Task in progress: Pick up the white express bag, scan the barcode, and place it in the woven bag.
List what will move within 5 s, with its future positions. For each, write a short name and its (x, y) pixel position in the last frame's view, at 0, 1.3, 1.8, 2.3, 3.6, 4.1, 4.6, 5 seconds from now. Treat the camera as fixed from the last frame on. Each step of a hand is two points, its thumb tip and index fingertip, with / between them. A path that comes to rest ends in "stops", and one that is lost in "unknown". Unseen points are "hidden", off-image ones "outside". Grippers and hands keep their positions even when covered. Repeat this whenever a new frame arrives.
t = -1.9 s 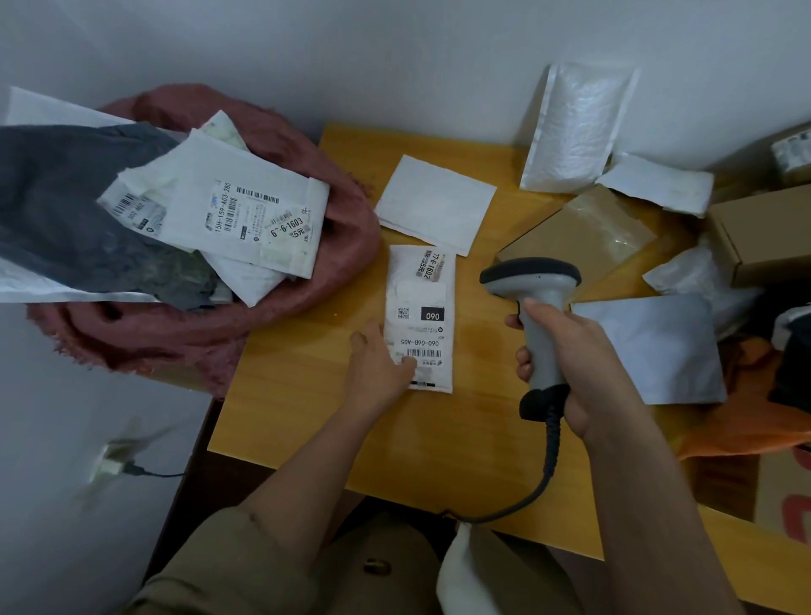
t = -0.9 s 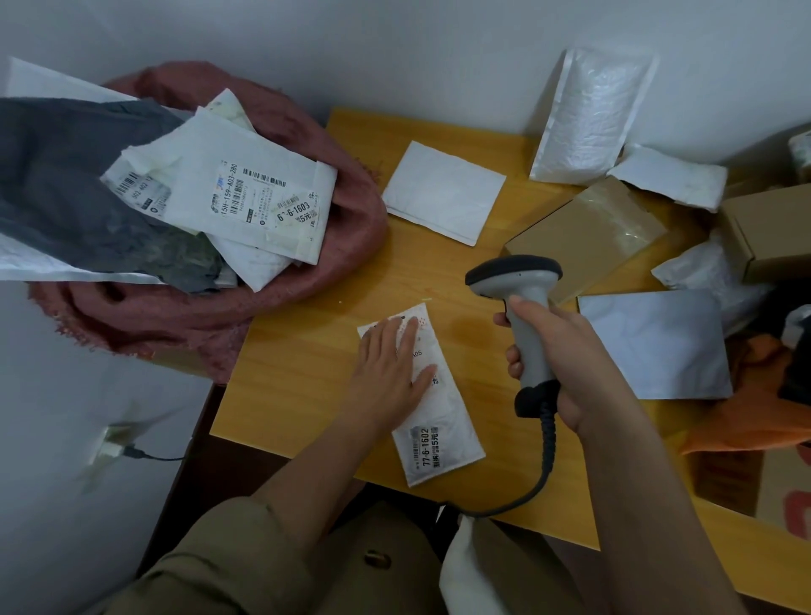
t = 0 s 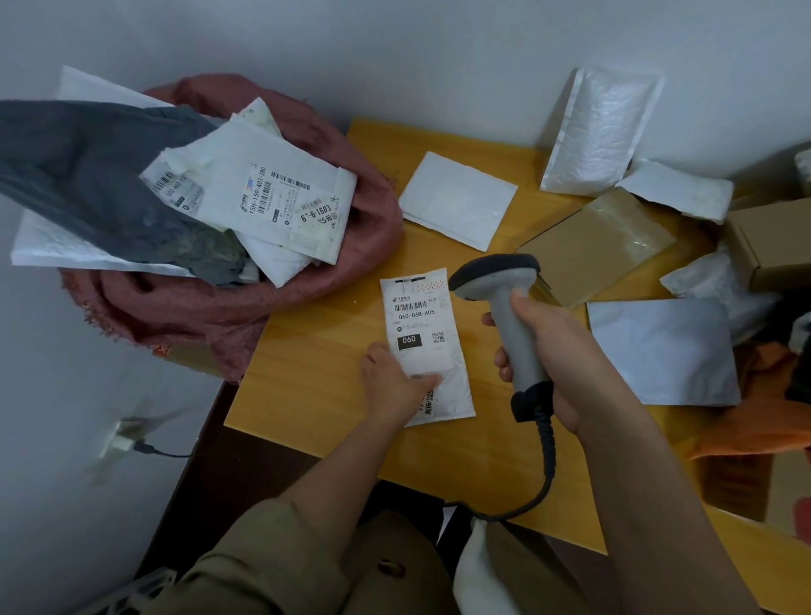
gray handheld barcode scanner: (511, 314) (550, 296) (561, 283) (551, 275) (467, 249) (473, 238) (580, 273) (571, 273)
long white express bag labeled 060: (426, 345) (430, 343) (435, 330) (436, 329) (181, 177) (198, 164) stops
small white express bag labeled 3004: (457, 200) (457, 200) (457, 200) (457, 200) (457, 200) (457, 200) (457, 200) (464, 221)
left hand: (440, 375)/(382, 344) (443, 374)/(422, 356) (434, 357)/(426, 351) (433, 357)/(424, 353) (212, 227)/(148, 225) (251, 214)/(236, 192) (476, 258)/(464, 214) (478, 279)/(462, 256)
right hand: (507, 285)/(484, 314) (544, 256)/(516, 284) (545, 241)/(523, 285) (534, 241)/(514, 288) (455, 213)/(438, 245) (464, 205)/(445, 236) (560, 247)/(551, 267) (551, 250)/(541, 269)

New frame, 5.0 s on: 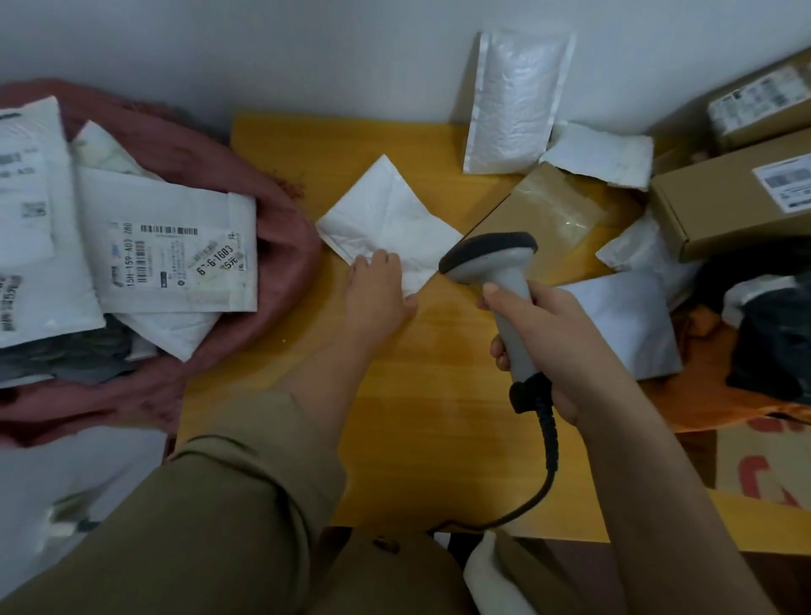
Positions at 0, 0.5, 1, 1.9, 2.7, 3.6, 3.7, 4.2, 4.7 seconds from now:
gray handheld barcode scanner: (509, 302) (507, 319) (501, 326) (469, 341) (465, 351) (474, 390) (479, 391) (493, 391) (491, 378)
small white express bag labeled 3004: (388, 224) (391, 294) (370, 326) (381, 347) (365, 372) (372, 374) stops
left hand: (415, 289)/(393, 264) (394, 329)/(387, 329) (342, 359)/(347, 342) (397, 396)/(380, 349) (401, 391)/(368, 332) (367, 405)/(328, 404) (365, 405)/(332, 405) (367, 404)/(343, 397) (355, 401)/(341, 394)
right hand: (484, 280)/(477, 297) (479, 301)/(472, 311) (473, 309)/(472, 319) (442, 327)/(440, 341) (445, 319)/(438, 338) (449, 357)/(434, 385) (456, 355)/(440, 384) (470, 357)/(451, 387) (468, 335)/(445, 370)

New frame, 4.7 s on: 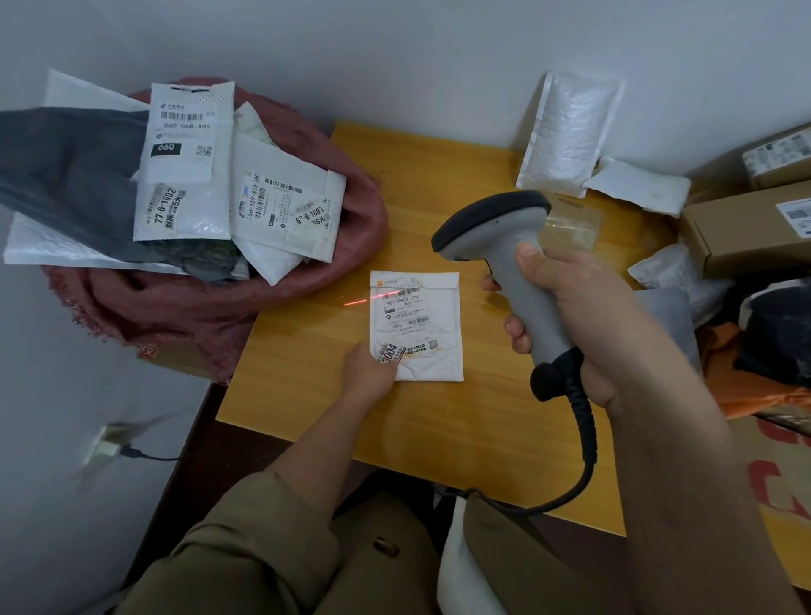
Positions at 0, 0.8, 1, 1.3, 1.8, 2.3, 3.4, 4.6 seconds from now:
gray handheld barcode scanner: (522, 276) (408, 203) (410, 213) (420, 187) (368, 225) (279, 99) (184, 116) (201, 144)
small white express bag labeled 3004: (416, 326) (96, 127) (109, 133) (134, 97) (166, 160) (135, 154) (126, 113) (126, 113)
red woven bag: (215, 238) (215, 238) (215, 238) (215, 238) (199, 221) (120, 177) (90, 205) (158, 232)
dark gray plastic mailer: (79, 180) (79, 180) (79, 180) (79, 180) (79, 180) (79, 180) (161, 218) (158, 207)
left hand: (392, 357)/(381, 350) (145, 188)/(106, 188) (157, 204)/(70, 200) (197, 167)/(170, 142) (253, 229)/(248, 176) (229, 222)/(234, 170) (158, 197)/(160, 201) (99, 211)/(76, 215)
right hand: (510, 238)/(488, 270) (373, 199)/(382, 193) (372, 211)/(384, 202) (382, 198)/(402, 177) (337, 223)/(358, 226) (245, 122)/(269, 90) (154, 142)/(152, 134) (176, 162)/(170, 159)

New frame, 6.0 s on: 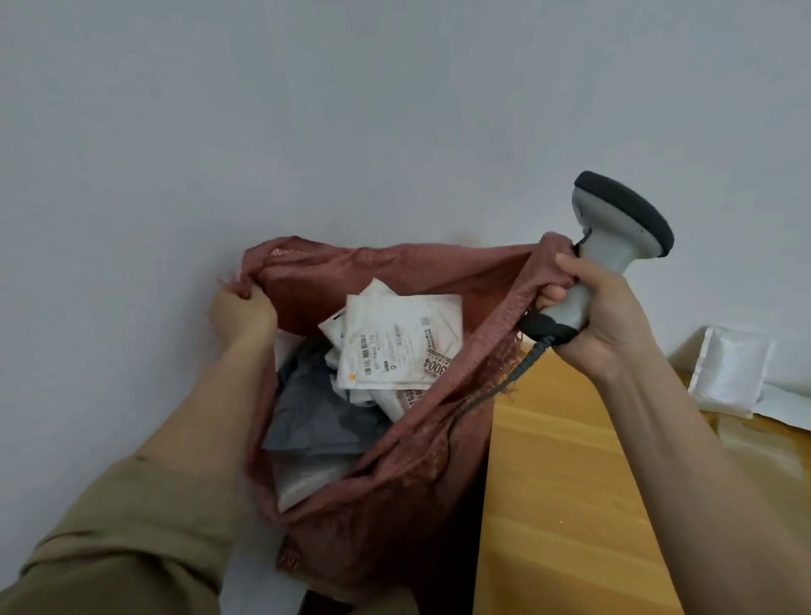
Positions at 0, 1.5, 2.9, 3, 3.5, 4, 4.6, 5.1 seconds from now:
gray handheld barcode scanner: (599, 254) (592, 368) (650, 309) (639, 305) (602, 324) (612, 262) (619, 330) (660, 409)
small white express bag labeled 3004: (400, 340) (400, 340) (323, 378) (330, 376) stops
red woven bag: (387, 406) (419, 414) (421, 407) (420, 407) (412, 418) (387, 414) (391, 426) (410, 442)
left hand: (248, 281)/(241, 279) (335, 399)/(305, 381) (394, 409)/(398, 374) (405, 394)/(394, 353) (276, 397)/(268, 405) (228, 363)/(224, 373) (233, 365)/(232, 365) (409, 467)/(407, 453)
right hand: (547, 257)/(563, 261) (553, 370)/(565, 375) (610, 314)/(607, 302) (599, 310)/(596, 299) (560, 324)/(580, 329) (558, 272)/(573, 270) (577, 323)/(597, 328) (615, 391)/(621, 403)

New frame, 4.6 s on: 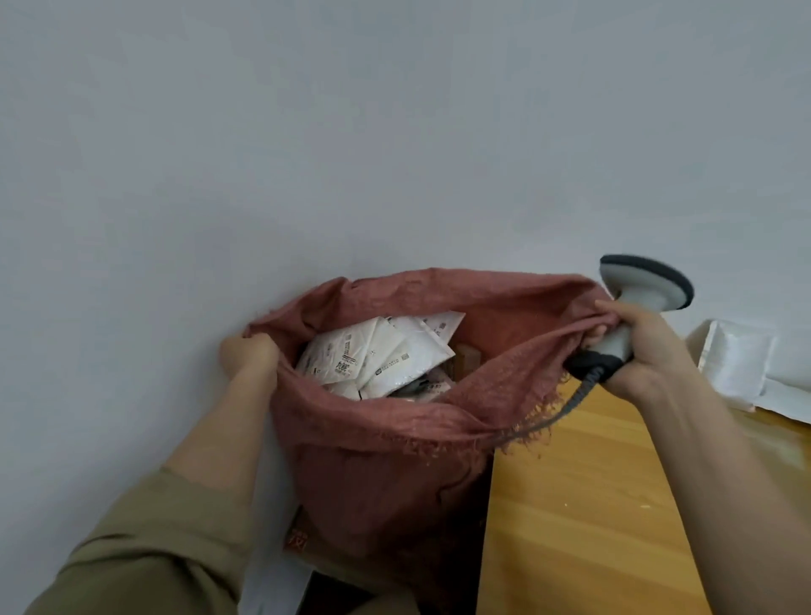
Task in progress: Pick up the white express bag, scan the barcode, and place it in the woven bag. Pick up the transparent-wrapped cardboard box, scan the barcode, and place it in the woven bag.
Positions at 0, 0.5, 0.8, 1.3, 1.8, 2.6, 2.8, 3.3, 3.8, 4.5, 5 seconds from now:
gray handheld barcode scanner: (630, 311) (668, 388) (700, 450) (763, 481) outside outside outside outside outside outside (777, 493)
red woven bag: (408, 399) (423, 415) (420, 420) (413, 409) (421, 409) stops
transparent-wrapped cardboard box: (773, 459) (773, 459) (773, 459) (773, 459) (773, 459) (771, 452) (757, 446) (711, 429) (703, 452) (703, 466) (703, 466)
left hand: (254, 343)/(252, 344) (422, 444)/(419, 432) (418, 478)/(403, 484) (480, 433)/(472, 432) (726, 500)/(702, 468) (809, 539)/(705, 459) (778, 527)/(684, 464) (736, 477)/(651, 450) (693, 496)/(673, 501) (595, 613)/outside (620, 551)/(618, 558)
right hand: (589, 304)/(608, 309) (624, 372)/(629, 383) (655, 434)/(654, 439) (724, 470)/(729, 475) outside outside outside/(802, 481) outside outside (787, 484)/(785, 483) (757, 485)/(753, 478)

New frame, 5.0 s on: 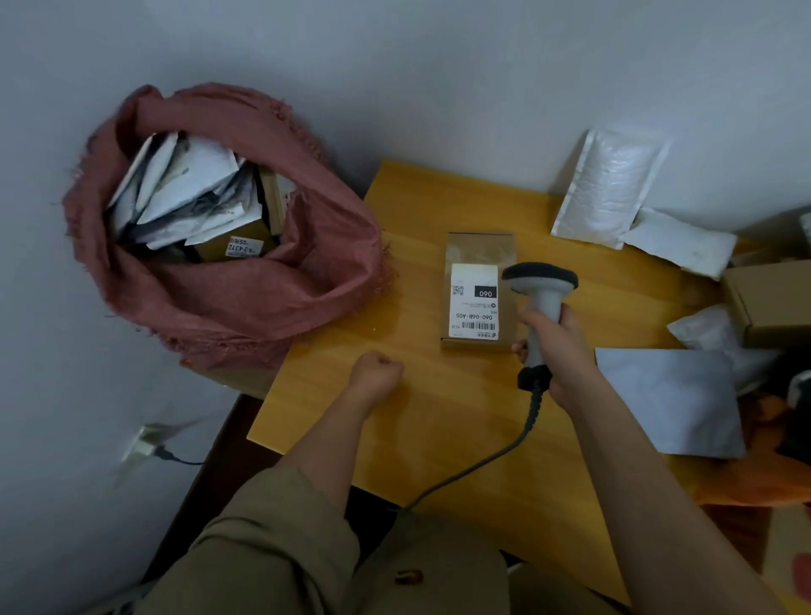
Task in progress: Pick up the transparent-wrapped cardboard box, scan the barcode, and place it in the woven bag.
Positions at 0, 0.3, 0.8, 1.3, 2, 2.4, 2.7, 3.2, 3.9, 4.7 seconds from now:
gray handheld barcode scanner: (541, 314) (537, 327) (569, 351) (608, 343) (574, 319) (599, 317) (632, 307) (593, 265) (363, 251) (345, 182)
red woven bag: (226, 228) (226, 228) (226, 228) (226, 228) (226, 228) (226, 228) (226, 228) (226, 228) (226, 228) (208, 221)
transparent-wrapped cardboard box: (479, 290) (479, 290) (492, 303) (500, 337) (489, 364) (491, 366) (502, 365) (418, 236) (198, 215) (237, 205)
left hand: (397, 366)/(396, 372) (461, 357)/(458, 339) (463, 341)/(475, 291) (500, 367)/(465, 309) (505, 373)/(440, 368) (511, 384)/(472, 379) (505, 384)/(477, 381) (406, 284)/(389, 254) (209, 245)/(184, 228) (240, 213)/(224, 182)
right hand: (520, 306)/(528, 301) (518, 320)/(526, 315) (550, 341)/(562, 337) (584, 333)/(599, 330) (570, 299)/(556, 310) (595, 295)/(576, 314) (617, 281)/(594, 299) (561, 259)/(561, 244) (330, 254)/(337, 244) (307, 195)/(322, 190)

